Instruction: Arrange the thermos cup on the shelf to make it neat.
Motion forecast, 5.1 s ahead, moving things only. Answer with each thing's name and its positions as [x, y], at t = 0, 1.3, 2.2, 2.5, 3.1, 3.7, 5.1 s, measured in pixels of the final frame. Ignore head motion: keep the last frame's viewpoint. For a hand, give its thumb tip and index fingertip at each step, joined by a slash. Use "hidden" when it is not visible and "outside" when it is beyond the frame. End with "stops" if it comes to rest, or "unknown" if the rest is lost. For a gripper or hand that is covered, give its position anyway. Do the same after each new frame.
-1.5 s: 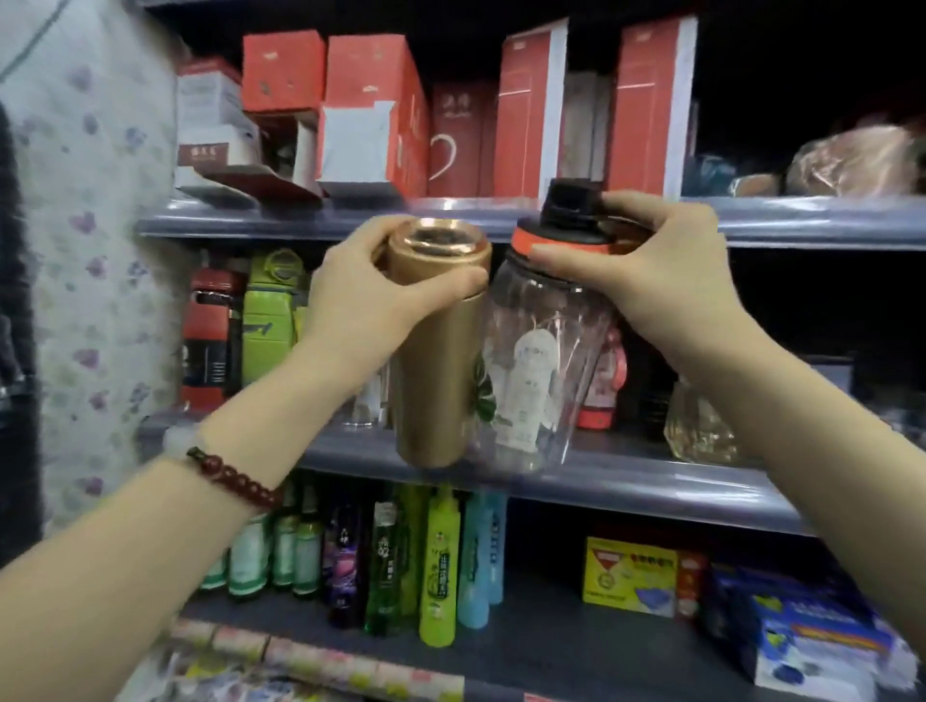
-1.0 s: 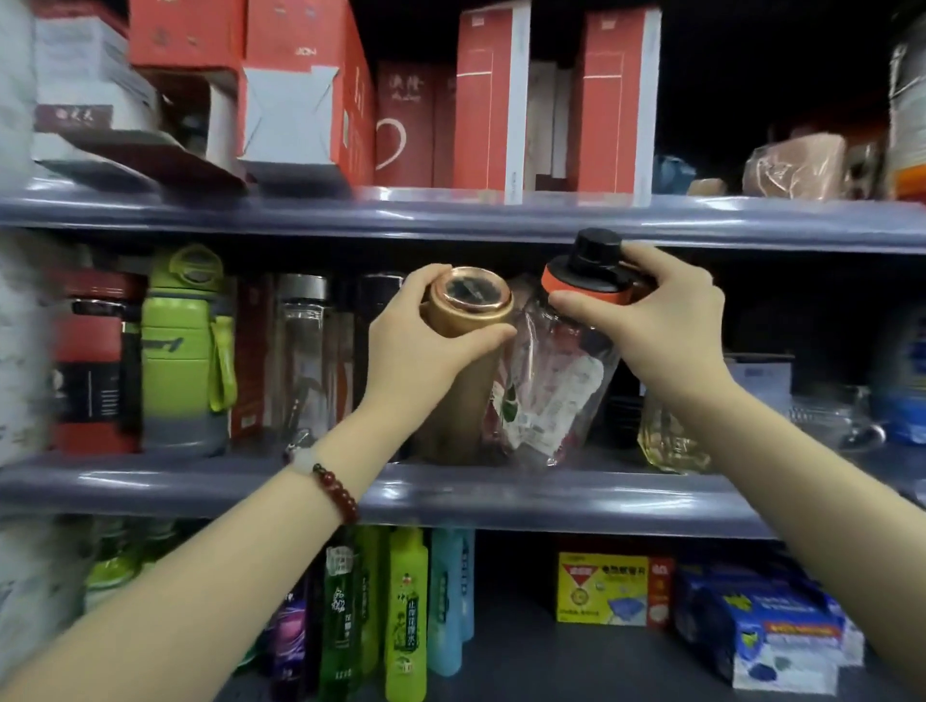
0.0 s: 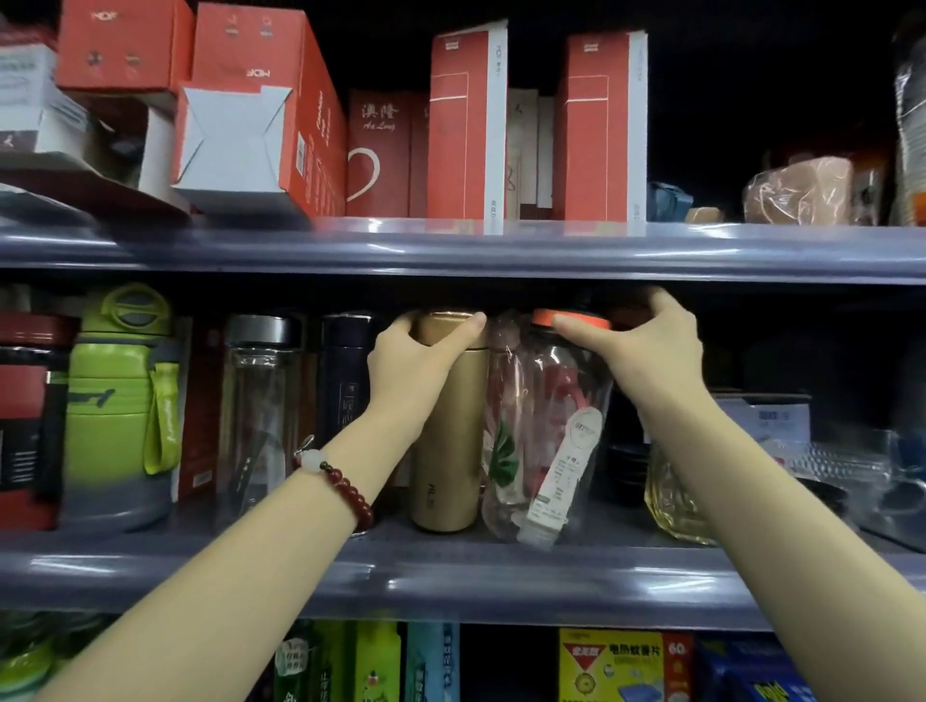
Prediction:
clear leaf-print bottle with orange lid: [553, 423] [539, 429] [531, 425] [534, 425] [525, 424] stops
left hand: [486, 315]/[444, 314] [473, 469]/[406, 379] [475, 490]/[414, 386] [468, 477]/[412, 404] [247, 458]/[194, 405] [259, 486]/[273, 426] [269, 482]/[272, 423]
right hand: [546, 313]/[598, 290] [508, 471]/[570, 402] [513, 482]/[539, 441] [514, 481]/[543, 429] [297, 471]/[369, 421] [316, 475]/[369, 426] [303, 472]/[352, 434]

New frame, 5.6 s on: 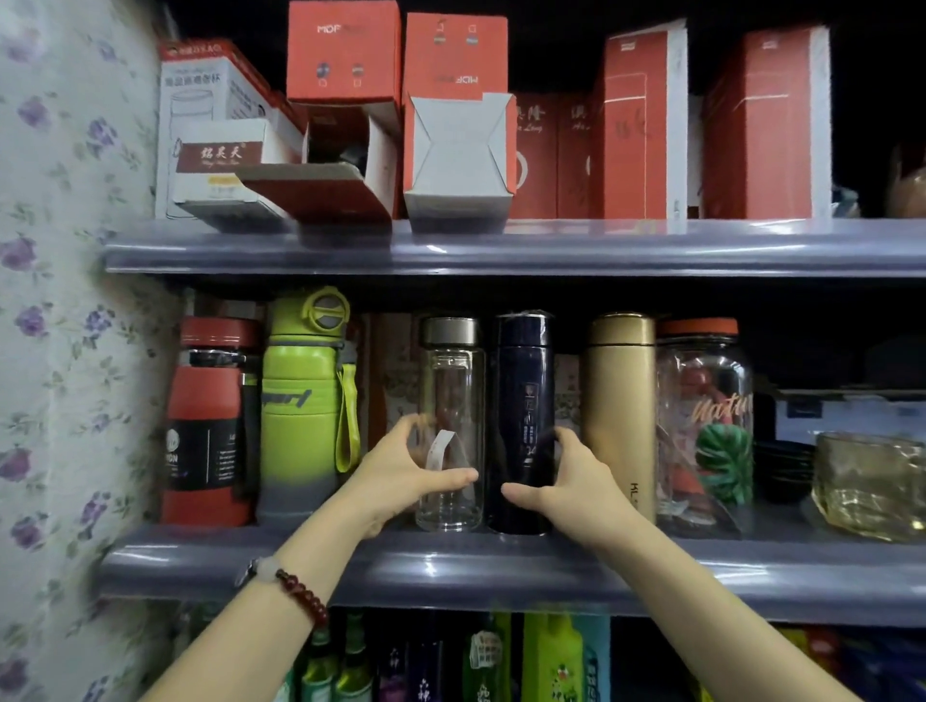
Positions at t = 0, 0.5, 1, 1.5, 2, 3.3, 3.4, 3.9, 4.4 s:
red bottle with black label: [211, 421] [211, 421] [211, 421] [209, 423] [266, 423] [277, 424] stops
lime green sport bottle: [305, 408] [305, 408] [305, 408] [306, 404] [354, 405] [364, 407] [360, 410] [362, 408] [353, 410]
left hand: [483, 477]/[441, 422] [503, 477]/[454, 422] [445, 441]/[407, 402] [214, 436]/[160, 395] [293, 466]/[262, 428] [304, 484]/[273, 421] [307, 482]/[268, 417] stops
right hand: [502, 486]/[529, 437] [513, 482]/[540, 437] [503, 475]/[528, 400] [242, 445]/[351, 396] [308, 463]/[375, 408] [324, 486]/[399, 415] [325, 487]/[397, 416] [332, 486]/[402, 417] [379, 484]/[411, 460]

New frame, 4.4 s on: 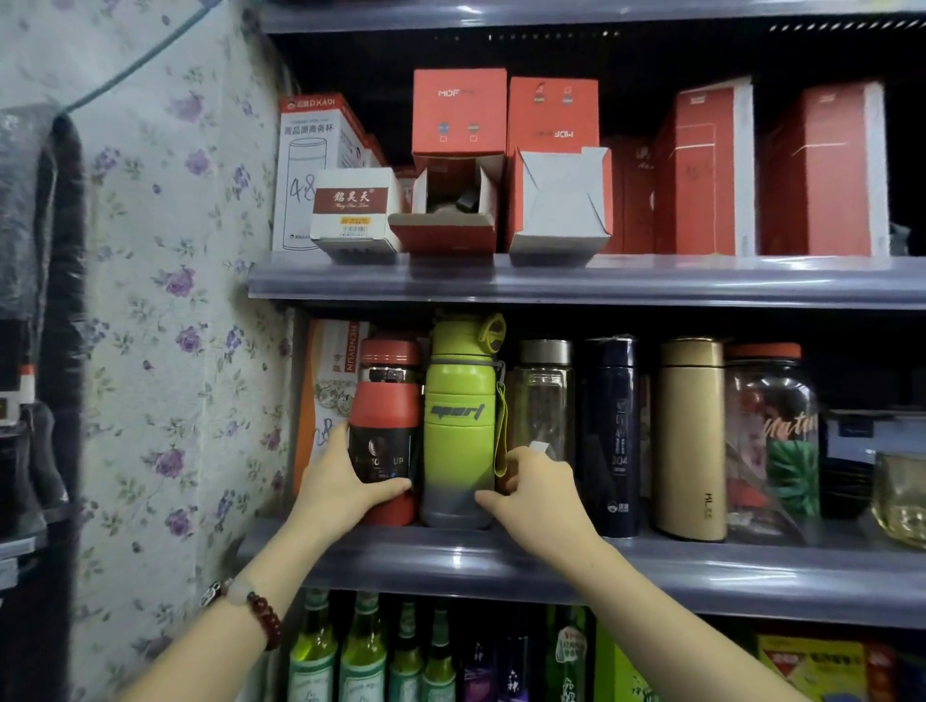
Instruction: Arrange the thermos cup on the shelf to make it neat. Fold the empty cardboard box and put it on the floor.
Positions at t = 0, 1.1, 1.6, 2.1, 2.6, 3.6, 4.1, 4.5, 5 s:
red bottle with black label: [385, 431] [389, 467] hidden hidden hidden hidden hidden hidden hidden
lime green sport bottle: [462, 421] [475, 447] hidden hidden hidden hidden hidden hidden hidden
left hand: [412, 483]/[368, 425] outside unknown
right hand: [477, 488]/[500, 468] outside unknown

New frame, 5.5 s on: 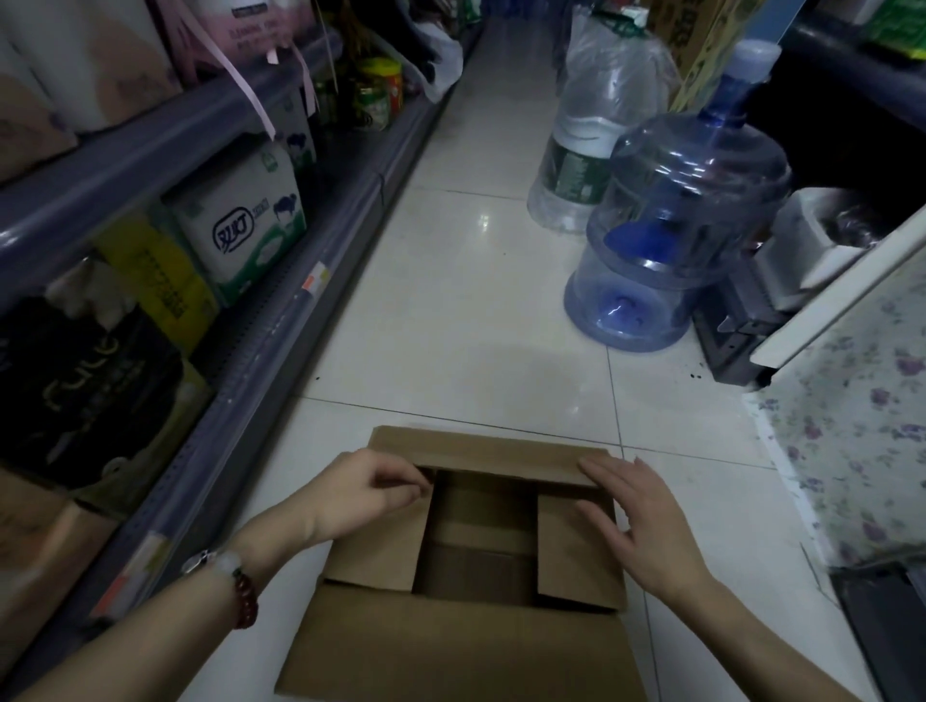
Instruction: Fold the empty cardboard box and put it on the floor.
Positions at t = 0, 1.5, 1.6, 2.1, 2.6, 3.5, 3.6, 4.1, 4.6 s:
brown cardboard box: [477, 547] [470, 534] [473, 525] [480, 496] [488, 494] hidden hidden hidden outside
left hand: [419, 488]/[439, 482] [427, 443]/[431, 449] [426, 437]/[428, 454] [425, 468]/[422, 437] [414, 433]/[422, 418] unknown
right hand: [581, 496]/[576, 458] [497, 675]/[484, 526] [511, 622]/[506, 491] [521, 462]/[569, 405] [560, 463]/[575, 431] unknown

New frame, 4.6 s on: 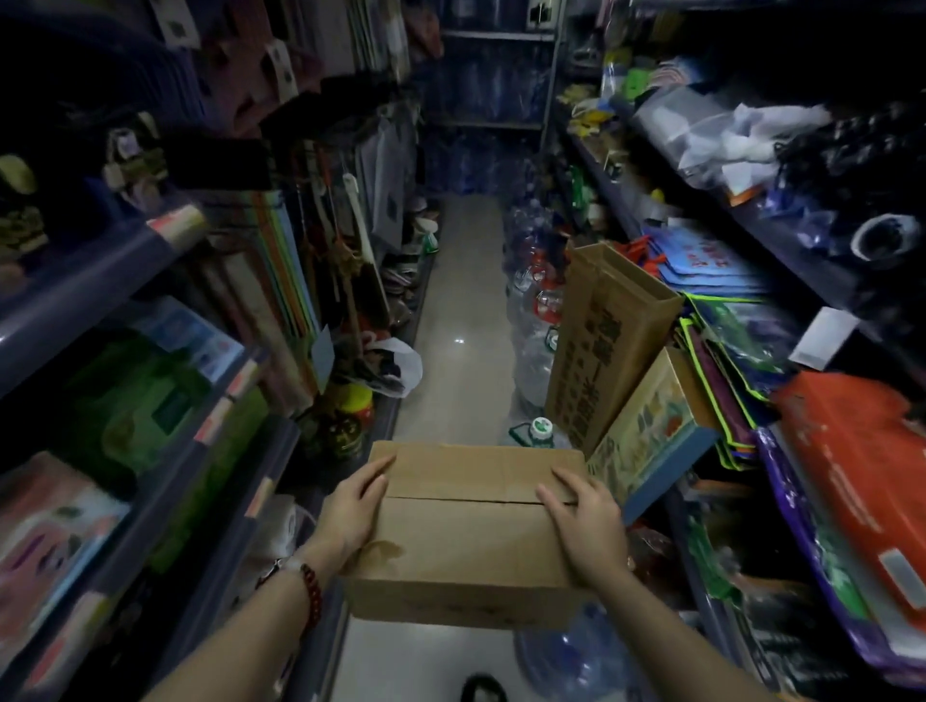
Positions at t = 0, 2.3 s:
brown cardboard box: [470, 528] [440, 452]
left hand: [386, 474]/[395, 455] [409, 444]/[410, 435]
right hand: [542, 484]/[555, 467] [466, 441]/[473, 437]

